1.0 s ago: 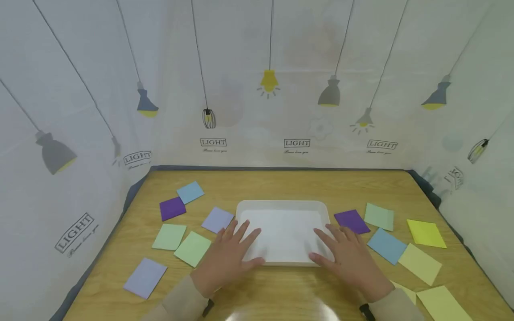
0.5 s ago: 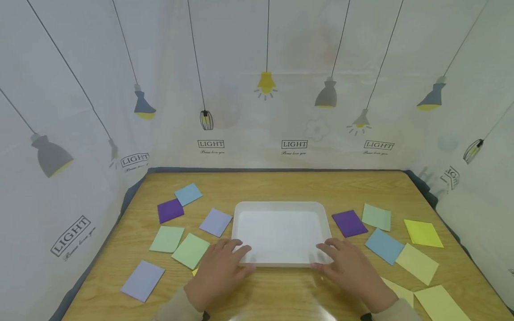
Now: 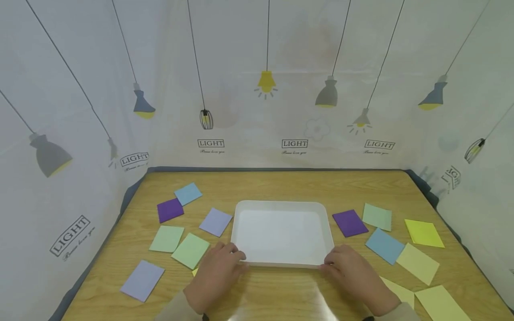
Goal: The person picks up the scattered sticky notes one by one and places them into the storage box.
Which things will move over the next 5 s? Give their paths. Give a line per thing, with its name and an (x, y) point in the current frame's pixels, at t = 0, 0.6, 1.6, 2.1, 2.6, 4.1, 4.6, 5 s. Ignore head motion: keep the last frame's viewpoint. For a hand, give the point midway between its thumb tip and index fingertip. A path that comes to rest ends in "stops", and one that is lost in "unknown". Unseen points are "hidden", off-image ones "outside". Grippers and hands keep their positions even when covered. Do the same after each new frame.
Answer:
right hand: (320, 263) (315, 258) (314, 250) (317, 245) (319, 243) (345, 223) (350, 221) (351, 221)

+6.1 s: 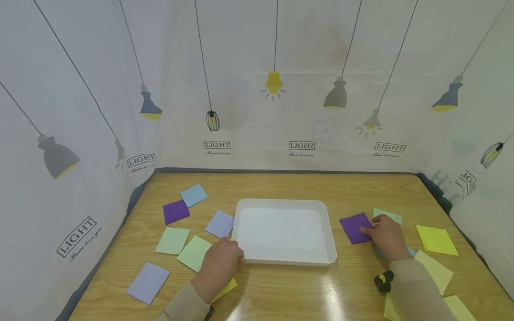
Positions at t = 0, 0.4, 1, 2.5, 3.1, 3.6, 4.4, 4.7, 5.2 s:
dark purple sticky note pad: (357, 228) (358, 227) (356, 224) (320, 230) (317, 239) (315, 245) (312, 248) stops
right hand: (363, 222) (366, 218) (362, 211) (318, 214) (314, 222) (312, 227) (308, 231) stops

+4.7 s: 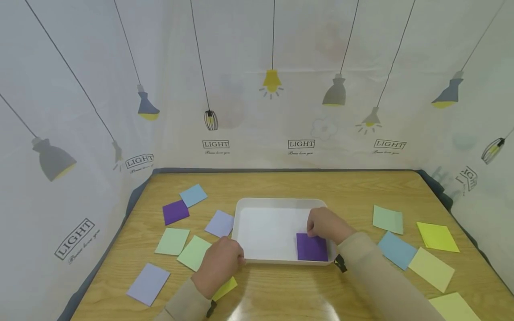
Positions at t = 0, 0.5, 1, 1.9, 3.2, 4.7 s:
right hand: (308, 231) (308, 234) (309, 234) (313, 225) (344, 229) (376, 236)

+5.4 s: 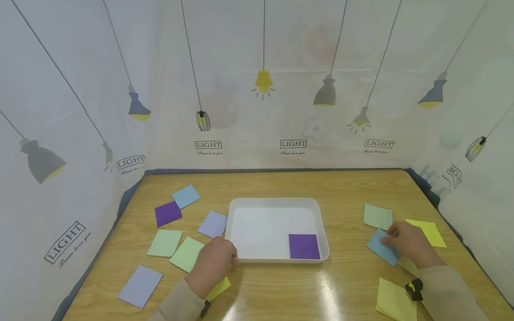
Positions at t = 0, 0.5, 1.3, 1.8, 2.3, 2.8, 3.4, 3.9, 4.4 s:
light blue sticky note pad: (385, 247) (385, 247) (384, 247) (383, 246) (382, 245) (382, 241) (372, 234) (356, 233) (340, 229)
right hand: (380, 234) (379, 233) (380, 233) (382, 229) (383, 227) (382, 221) (371, 216) (355, 215) (342, 211)

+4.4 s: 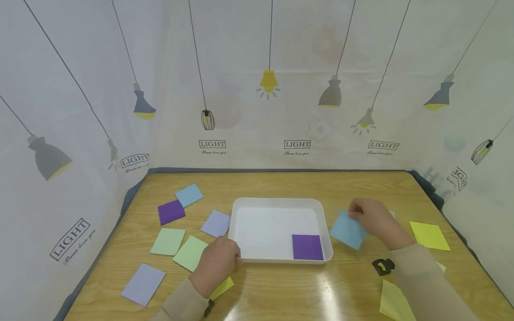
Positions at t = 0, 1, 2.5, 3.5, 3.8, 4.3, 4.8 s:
light blue sticky note pad: (349, 230) (329, 230) (289, 237) (278, 245) stops
right hand: (346, 212) (324, 212) (285, 220) (273, 229) stops

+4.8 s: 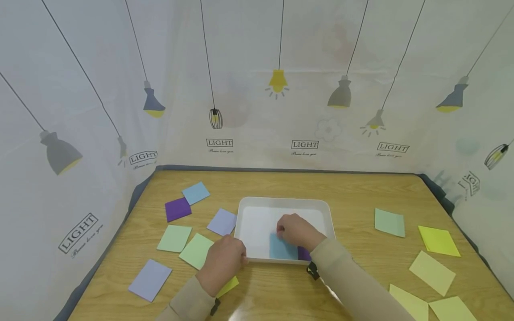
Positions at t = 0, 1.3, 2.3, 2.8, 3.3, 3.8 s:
right hand: (278, 232) (304, 227) (322, 232) (329, 235) (339, 238) (355, 239)

